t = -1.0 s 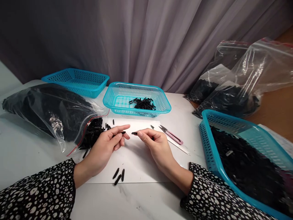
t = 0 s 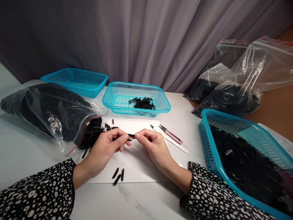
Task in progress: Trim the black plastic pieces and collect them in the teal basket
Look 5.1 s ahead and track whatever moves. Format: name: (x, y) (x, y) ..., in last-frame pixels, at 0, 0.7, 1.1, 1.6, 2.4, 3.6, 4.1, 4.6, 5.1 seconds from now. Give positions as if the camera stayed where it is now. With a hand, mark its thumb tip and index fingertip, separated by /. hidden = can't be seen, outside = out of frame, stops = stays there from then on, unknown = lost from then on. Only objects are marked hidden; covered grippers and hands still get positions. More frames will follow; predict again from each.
black plastic piece: (131, 136) (133, 137) (131, 136) (149, 135) hidden hidden hidden hidden hidden
black plastic piece: (129, 140) (130, 143) (129, 139) (128, 134) (135, 134) (130, 139) (134, 136) stops
left hand: (130, 135)/(129, 142) (131, 138)/(129, 144) (126, 135)/(127, 133) (128, 134)/(128, 131) (125, 138)/(129, 134) (134, 140)/(127, 151) (125, 132)/(129, 133) (128, 131)/(127, 137) (131, 136)/(129, 140)
right hand: (134, 134)/(135, 142) (136, 135)/(137, 142) (137, 135)/(134, 139) (146, 130)/(146, 135) (137, 129)/(140, 137) (134, 135)/(135, 142) (137, 132)/(141, 140) (136, 132)/(137, 139) (134, 135)/(132, 134)

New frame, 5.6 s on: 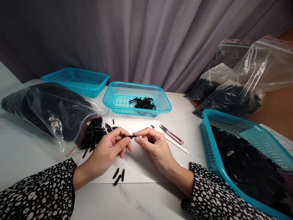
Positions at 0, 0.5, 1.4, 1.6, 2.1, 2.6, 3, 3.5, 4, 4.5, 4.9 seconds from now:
black plastic piece: (132, 136) (112, 184) (112, 180) stops
black plastic piece: hidden (126, 133) (131, 138) (131, 138) (135, 134) (139, 134) hidden hidden hidden hidden hidden
black plastic piece: hidden hidden hidden hidden (118, 133) (127, 139) (128, 139) (137, 136) (139, 148) (136, 134) (134, 135)
left hand: (132, 137)/(131, 140) (126, 132)/(130, 130) (130, 135)/(128, 138) (128, 137)/(129, 136) (130, 135)/(126, 127) (131, 134)/(127, 134) (130, 135)/(125, 135) (134, 137)/(137, 134) (139, 149)/(133, 154) (118, 137)/(129, 133) (120, 138)/(123, 145)
right hand: (135, 137)/(134, 136) (119, 185)/(109, 190) (133, 139)/(131, 136) (134, 139)/(132, 138) (138, 133)/(136, 137) (141, 132)/(140, 137) (133, 136)/(137, 138) (138, 131)/(137, 138) (139, 138)/(137, 146) (140, 131)/(141, 139) (138, 132)/(140, 139)

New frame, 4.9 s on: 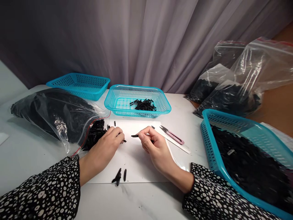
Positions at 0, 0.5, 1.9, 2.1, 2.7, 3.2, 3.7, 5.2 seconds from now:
black plastic piece: (124, 141) (124, 132) (134, 136) (134, 134) (134, 135) hidden hidden hidden
black plastic piece: hidden (118, 144) (125, 136) (127, 138) (128, 137) (130, 137) (132, 138) (129, 141)
left hand: (122, 139)/(125, 146) (124, 132)/(124, 135) (131, 135)/(129, 133) (131, 132)/(126, 137) (130, 131)/(128, 135) (130, 134)/(127, 135) (131, 137)/(129, 139) (128, 133)/(133, 123)
right hand: (139, 133)/(140, 140) (139, 133)/(137, 134) (137, 133)/(136, 136) (137, 133)/(135, 134) (137, 134)/(135, 134) (141, 131)/(143, 140) (134, 139)/(132, 135) (130, 146)/(127, 140)

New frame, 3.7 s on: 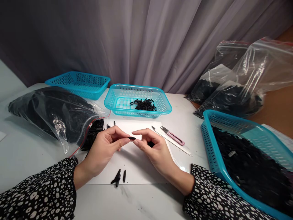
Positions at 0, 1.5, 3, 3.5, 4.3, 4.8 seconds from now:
black plastic piece: hidden hidden (119, 132) (123, 139) (133, 137) (136, 134)
left hand: (131, 138)/(129, 139) (128, 133)/(133, 123) (119, 125)/(123, 126) (129, 129)/(129, 130) (124, 132)/(129, 130) (130, 132)/(133, 130)
right hand: (134, 140)/(132, 135) (130, 146)/(127, 140) (137, 133)/(138, 140) (137, 131)/(135, 137) (136, 137)/(134, 136) (139, 132)/(142, 140)

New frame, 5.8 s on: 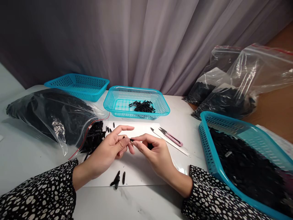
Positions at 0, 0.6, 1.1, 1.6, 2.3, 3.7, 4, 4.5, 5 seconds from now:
black plastic piece: hidden (123, 131) (125, 131) (129, 136) (132, 138) (134, 138) (133, 138) (133, 139) (121, 184)
left hand: (131, 136)/(133, 130) (127, 131)/(128, 129) (127, 130)/(128, 129) (130, 133)/(128, 136) (133, 136)/(128, 140) (134, 137)/(130, 140) (133, 137)/(130, 139) (130, 137)/(129, 139) (126, 132)/(127, 127)
right hand: (134, 142)/(131, 144) (136, 135)/(136, 141) (135, 139)/(134, 138) (143, 135)/(143, 140) (133, 138)/(133, 143) (134, 139)/(134, 140) (134, 139)/(134, 141) (135, 140)/(133, 140) (124, 165)/(121, 167)

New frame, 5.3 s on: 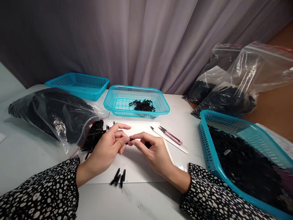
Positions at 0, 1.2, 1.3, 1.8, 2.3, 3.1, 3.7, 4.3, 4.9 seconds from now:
black plastic piece: (131, 140) (124, 159) (119, 179) (119, 179) (119, 179) (119, 179) (119, 179) hidden hidden
black plastic piece: hidden hidden (122, 133) (129, 136) (132, 138) (134, 137) (132, 140) (119, 173) (119, 174)
black plastic piece: hidden hidden hidden hidden hidden hidden hidden (114, 143) (124, 147)
left hand: (130, 134)/(131, 130) (123, 131)/(124, 123) (123, 131)/(123, 122) (130, 136)/(132, 132) (132, 138)/(131, 136) (122, 129)/(125, 124) (133, 141)/(132, 141) (120, 135)/(121, 122) (127, 134)/(131, 125)
right hand: (133, 140)/(129, 139) (127, 157)/(124, 160) (122, 176)/(118, 179) (134, 141)/(132, 137) (136, 140)/(132, 140) (138, 138)/(135, 138) (137, 139)/(134, 141) (122, 167)/(121, 169) (129, 148)/(126, 148)

